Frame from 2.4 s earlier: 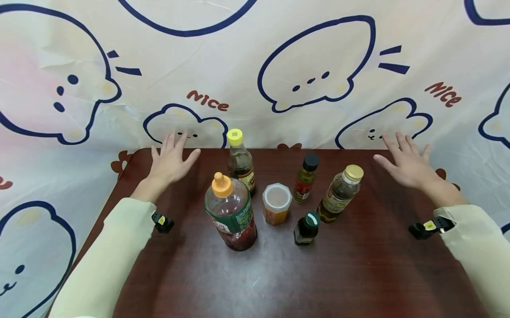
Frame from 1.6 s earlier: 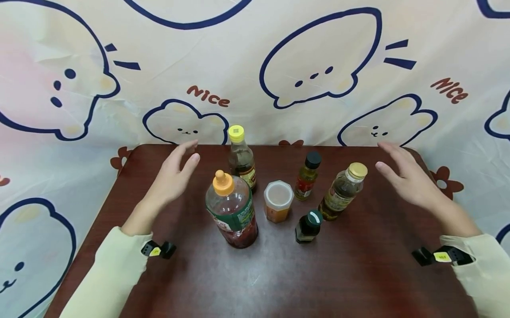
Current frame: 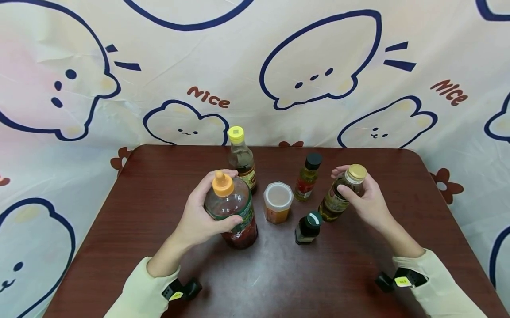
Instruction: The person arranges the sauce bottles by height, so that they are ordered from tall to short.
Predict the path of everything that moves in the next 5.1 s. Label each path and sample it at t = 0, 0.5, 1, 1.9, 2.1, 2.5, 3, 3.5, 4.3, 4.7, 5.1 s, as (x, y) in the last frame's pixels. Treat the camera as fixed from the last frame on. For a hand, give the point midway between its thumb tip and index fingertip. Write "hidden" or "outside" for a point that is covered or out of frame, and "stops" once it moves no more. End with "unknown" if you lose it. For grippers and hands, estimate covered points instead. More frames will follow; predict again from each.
large ketchup bottle with orange nozzle: (232, 212) (229, 210) (212, 197) (196, 154) (198, 148) (203, 137) (204, 134) stops
left hand: (235, 195) (231, 192) (212, 175) (191, 128) (193, 120) (197, 108) (198, 107) (199, 107) (200, 107) (194, 105) (180, 114)

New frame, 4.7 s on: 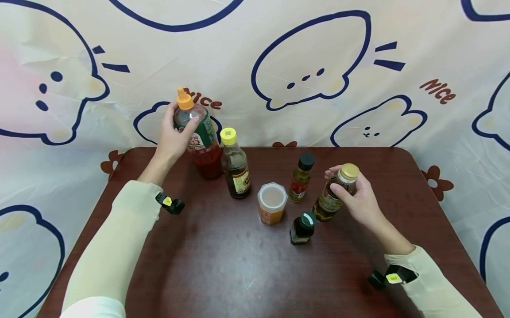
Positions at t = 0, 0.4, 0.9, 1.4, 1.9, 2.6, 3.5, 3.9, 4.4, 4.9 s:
dark sauce bottle with yellow cap: (235, 164) (235, 164) (235, 164) (235, 164) (235, 164) (235, 164) (235, 164) (235, 164) (238, 161) (242, 150)
left hand: (185, 107) (171, 116) (158, 128) (171, 132) (204, 132) (229, 137) (238, 149) (237, 148) (240, 144) (243, 130)

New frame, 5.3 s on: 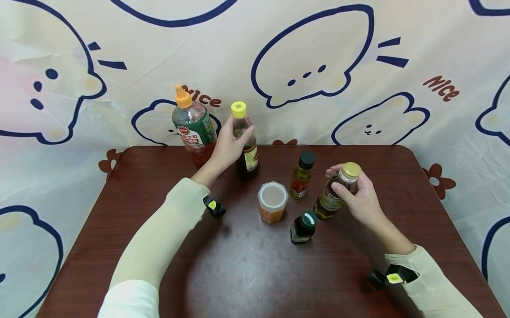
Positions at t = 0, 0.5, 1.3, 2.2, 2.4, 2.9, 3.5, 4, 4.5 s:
oil bottle with gold cap: (336, 192) (336, 192) (336, 192) (340, 179) (343, 168) (338, 144) (317, 131) (300, 135) (295, 140)

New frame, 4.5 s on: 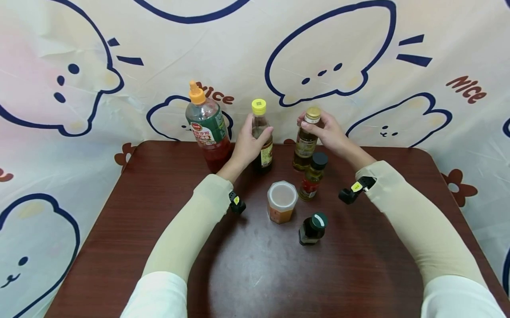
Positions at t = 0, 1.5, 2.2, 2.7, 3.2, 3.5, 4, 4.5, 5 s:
right hand: (295, 120) (301, 122) (321, 130) (328, 149) (314, 164) (306, 165) (301, 168) stops

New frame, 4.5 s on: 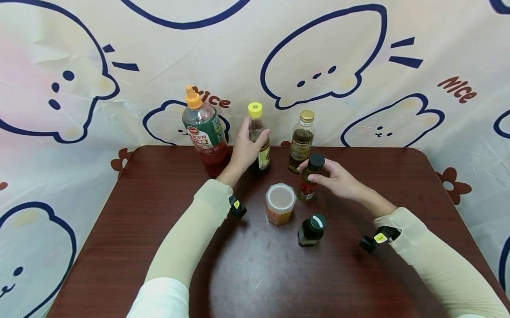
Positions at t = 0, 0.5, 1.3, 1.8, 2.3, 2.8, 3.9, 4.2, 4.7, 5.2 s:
small red-labelled bottle with black cap: (311, 178) (311, 178) (324, 164) (333, 148) stops
right hand: (300, 171) (301, 170) (316, 150) (323, 135) (323, 135) (326, 135) (326, 137) (336, 138) (345, 160) (330, 193)

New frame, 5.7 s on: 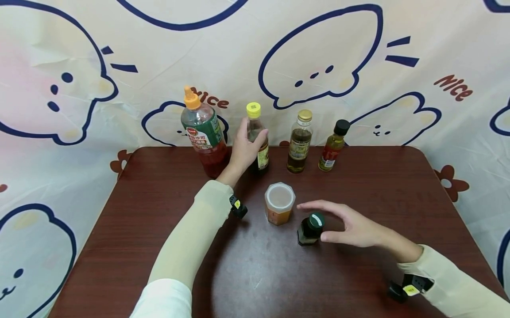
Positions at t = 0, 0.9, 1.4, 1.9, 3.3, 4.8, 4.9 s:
small dark green bottle: (310, 229) (311, 228) (311, 229) (310, 228) (335, 190) (360, 160) (360, 160)
right hand: (306, 219) (299, 227) (299, 228) (300, 225) (329, 182) (354, 146) (355, 145)

